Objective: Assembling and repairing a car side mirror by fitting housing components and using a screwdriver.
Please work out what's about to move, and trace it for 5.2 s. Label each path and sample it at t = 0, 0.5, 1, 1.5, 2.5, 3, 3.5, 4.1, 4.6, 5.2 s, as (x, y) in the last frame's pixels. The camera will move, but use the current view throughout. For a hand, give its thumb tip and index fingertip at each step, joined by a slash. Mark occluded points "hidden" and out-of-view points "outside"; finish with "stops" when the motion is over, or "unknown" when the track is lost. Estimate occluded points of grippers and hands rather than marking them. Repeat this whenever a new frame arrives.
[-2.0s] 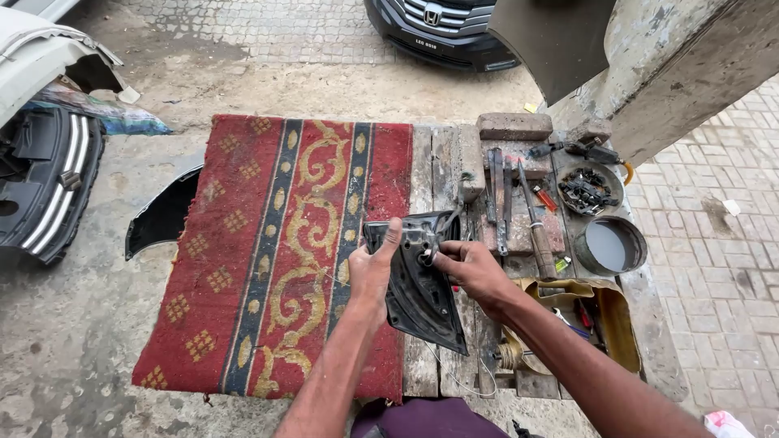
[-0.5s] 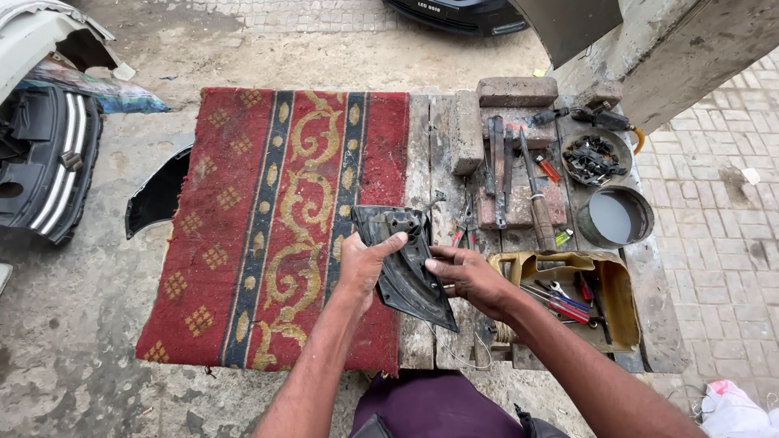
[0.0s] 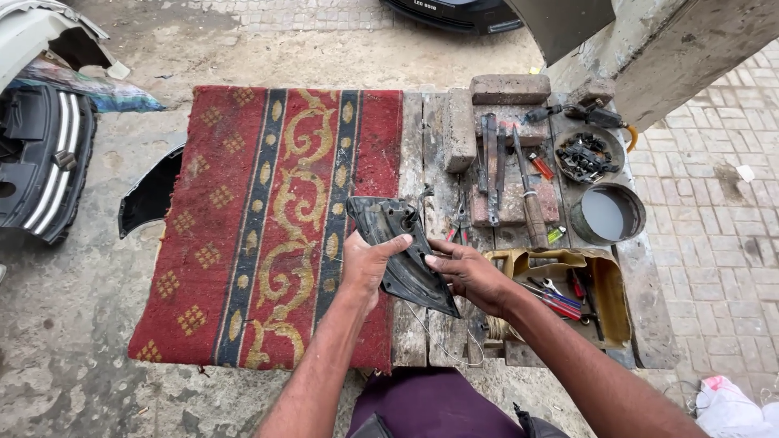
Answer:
black car side mirror: (403, 253) (407, 244) (409, 237) (410, 236) (416, 246) (414, 246) (412, 247) (416, 255) (416, 252) (411, 245)
left hand: (413, 240)/(393, 224) (422, 227)/(400, 214) (423, 227)/(400, 216) (421, 230)/(399, 213) (435, 237)/(410, 223) (430, 242)/(406, 226) (395, 225)/(395, 232) (419, 243)/(406, 226) (434, 246)/(414, 225) (423, 239)/(402, 218)
right hand: (433, 259)/(427, 244) (439, 258)/(434, 229) (447, 255)/(439, 228) (444, 256)/(441, 231) (450, 266)/(445, 239) (450, 268)/(445, 241) (449, 274)/(449, 246) (440, 292)/(449, 252) (439, 290)/(448, 250) (435, 279)/(439, 244)

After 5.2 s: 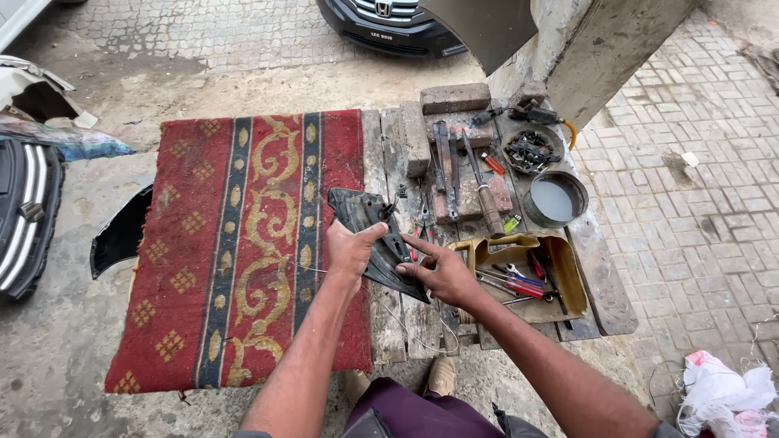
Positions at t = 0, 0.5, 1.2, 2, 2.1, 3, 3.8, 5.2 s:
black car side mirror: (376, 241) (384, 237) (385, 239) (379, 233) (383, 231) (388, 204) (392, 204) (402, 195)
left hand: (386, 234)/(366, 218) (393, 229)/(375, 215) (395, 232)/(376, 212) (389, 228)/(371, 214) (394, 227)/(377, 217) (397, 181)/(364, 190) (390, 188)/(367, 191) (414, 180)/(392, 183)
right hand: (402, 270)/(403, 238) (409, 263)/(410, 231) (405, 270)/(409, 237) (408, 263)/(405, 239) (412, 261)/(410, 238) (532, 172)/(529, 167) (546, 171)/(530, 163) (543, 167)/(535, 165)

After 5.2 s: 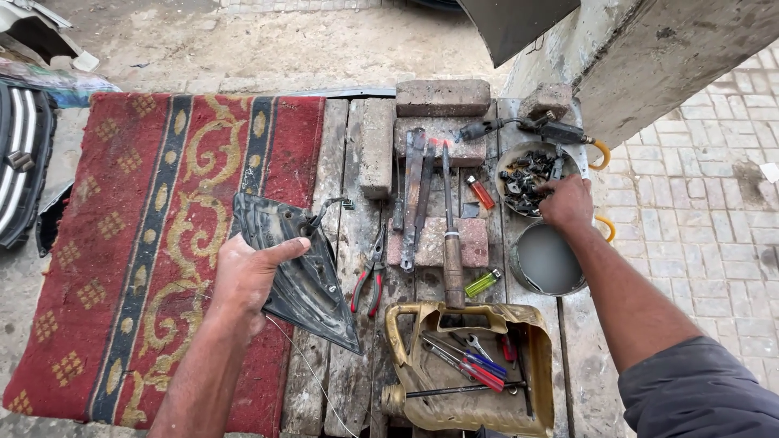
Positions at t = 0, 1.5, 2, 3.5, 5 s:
black car side mirror: (293, 268) (294, 274) (292, 273) (282, 304) (285, 304)
left hand: (313, 248)/(286, 246) (310, 245)/(285, 241) (311, 248)/(285, 241) (300, 295)/(294, 263) (313, 286)/(306, 258)
right hand: (548, 197)/(540, 192) (541, 174)/(543, 166) (541, 177)/(542, 175) (298, 257)/(295, 241) (306, 247)/(300, 241)

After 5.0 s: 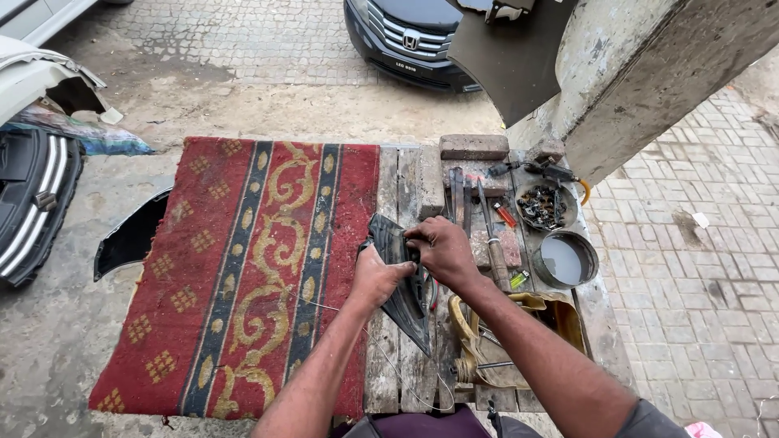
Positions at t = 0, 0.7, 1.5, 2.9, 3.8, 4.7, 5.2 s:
black car side mirror: (400, 280) (401, 280) (398, 283) (397, 284) (397, 285) (388, 269) (392, 269)
left hand: (425, 263)/(413, 247) (423, 266)/(411, 249) (418, 265)/(408, 249) (419, 265)/(406, 251) (418, 272)/(406, 255) (392, 256)/(371, 257) (399, 255)/(378, 247)
right hand: (410, 241)/(406, 236) (412, 248)/(409, 232) (406, 244)/(402, 239) (400, 245)/(412, 245) (404, 253)/(408, 245) (483, 241)/(482, 241) (477, 254)/(477, 249)

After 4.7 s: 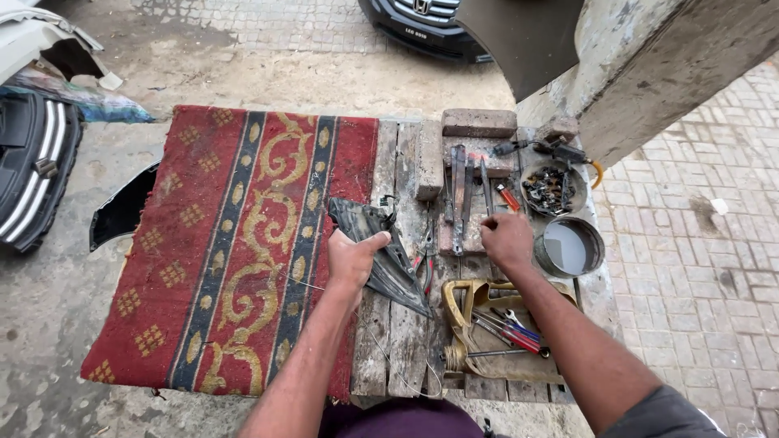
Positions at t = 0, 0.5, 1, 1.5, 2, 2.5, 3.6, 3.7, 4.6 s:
black car side mirror: (379, 254) (382, 255) (393, 251) (362, 241) (353, 239) (359, 240) (356, 257) (348, 254) (331, 289)
left hand: (383, 241)/(361, 242) (390, 241)/(369, 231) (390, 233)/(379, 221) (322, 204)/(348, 235) (300, 277)/(290, 270) (316, 212)/(301, 197) (355, 276)/(331, 218) (353, 290)/(326, 218) (326, 299)/(330, 257)
right hand: (483, 228)/(482, 227) (475, 241)/(476, 235) (389, 264)/(411, 219) (356, 297)/(389, 230) (353, 283)/(387, 216) (359, 283)/(397, 223) (393, 274)/(396, 222) (382, 269)/(397, 222) (361, 289)/(397, 256)

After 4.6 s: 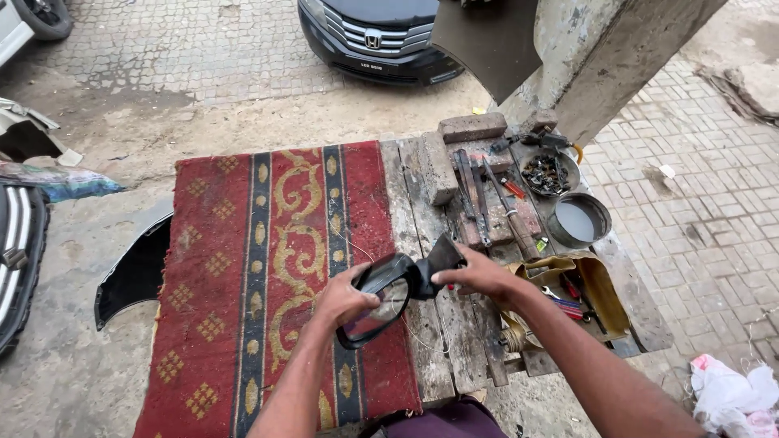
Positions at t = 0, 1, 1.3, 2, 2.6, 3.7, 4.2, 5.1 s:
black car side mirror: (389, 294) (377, 269) (377, 266) (387, 246) (388, 236) (385, 232) (381, 233) (382, 238)
left hand: (385, 306)/(373, 268) (338, 250)/(328, 245) (334, 250)/(326, 241) (341, 235)/(343, 244) (342, 223)/(344, 225) (324, 221)/(333, 214) (318, 227)/(326, 221) (320, 237)/(326, 226)
right hand: (430, 282)/(444, 250) (435, 255)/(443, 245) (444, 273)/(452, 240) (443, 231)/(454, 232) (445, 226)/(458, 223) (449, 239)/(467, 193) (455, 235)/(475, 187) (458, 241)/(478, 185)

